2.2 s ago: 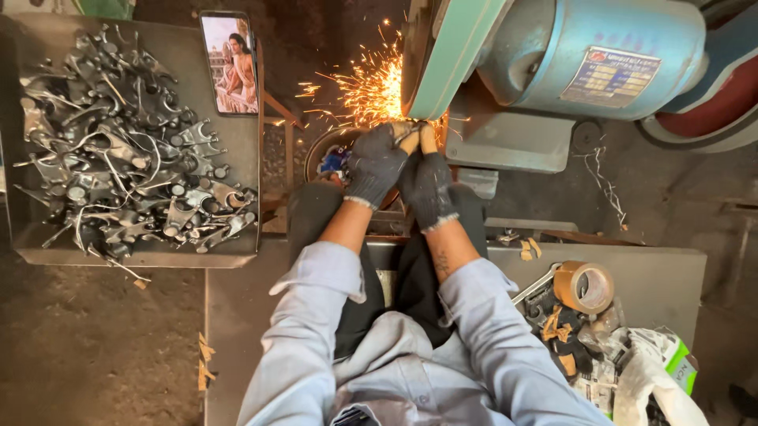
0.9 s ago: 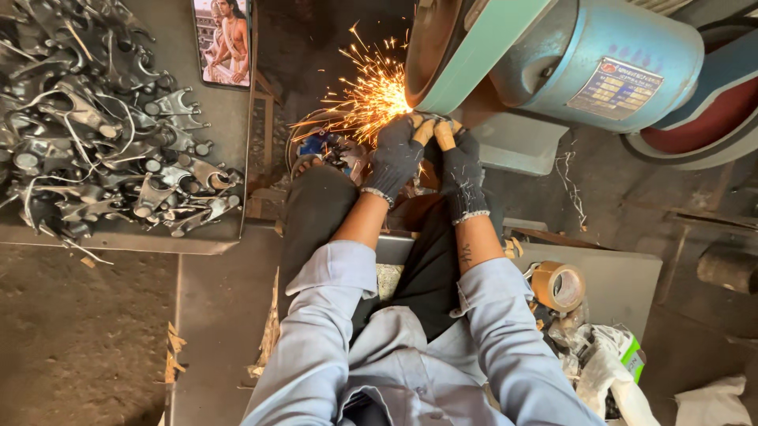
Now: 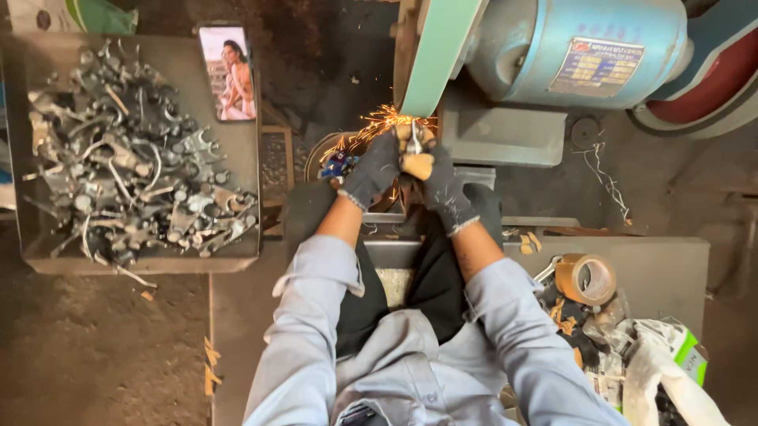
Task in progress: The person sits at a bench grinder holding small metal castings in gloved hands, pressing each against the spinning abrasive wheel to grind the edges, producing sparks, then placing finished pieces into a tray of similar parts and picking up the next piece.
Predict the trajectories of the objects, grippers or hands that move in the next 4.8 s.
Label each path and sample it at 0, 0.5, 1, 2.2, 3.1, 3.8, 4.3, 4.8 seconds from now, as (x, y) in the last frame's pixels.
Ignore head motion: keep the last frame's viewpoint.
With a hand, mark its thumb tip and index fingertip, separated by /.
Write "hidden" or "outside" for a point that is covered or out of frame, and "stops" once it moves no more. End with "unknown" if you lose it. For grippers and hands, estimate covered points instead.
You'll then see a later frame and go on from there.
small metal fork casting: (413, 138) (420, 170) (423, 176) (417, 181) (420, 161) (430, 128) (439, 130) hidden
left hand: (411, 128)/(426, 137) (428, 200)/(428, 159) (424, 200)/(418, 169) (440, 215)/(429, 163) (425, 180)/(431, 150) (429, 140)/(424, 139) (409, 150)/(401, 131) (215, 127)/(217, 123)
right hand: (410, 158)/(410, 139) (409, 202)/(418, 138) (414, 199)/(417, 165) (424, 194)/(410, 187) (412, 174)/(410, 149) (441, 136)/(434, 136) (450, 122)/(444, 116) (375, 222)/(377, 199)

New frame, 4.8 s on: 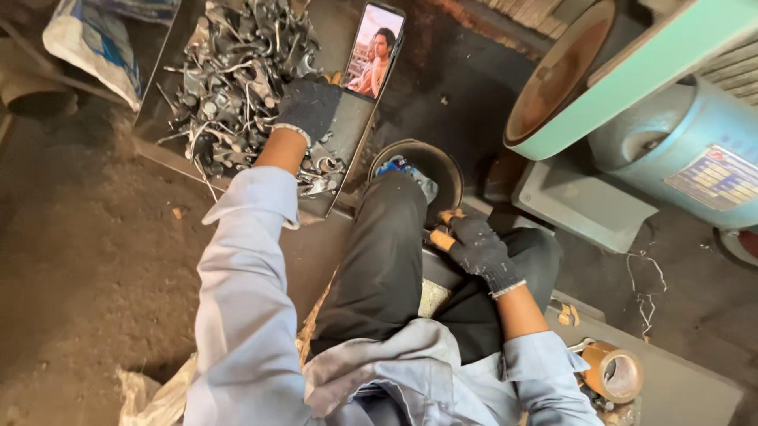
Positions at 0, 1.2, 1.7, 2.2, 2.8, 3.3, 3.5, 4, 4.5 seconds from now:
small metal fork casting: hidden (481, 166) (515, 168) (522, 170) (507, 196) (498, 187) stops
left hand: (330, 94)/(331, 91) (487, 172)/(480, 166) (514, 173)/(513, 170) (524, 176)/(517, 173) (496, 209)/(500, 202) (492, 201)/(493, 190) stops
right hand: (434, 236)/(443, 216) (500, 165)/(485, 165) (526, 178)/(518, 175) (535, 180)/(525, 175) (508, 205)/(508, 195) (504, 193)/(501, 189) stops

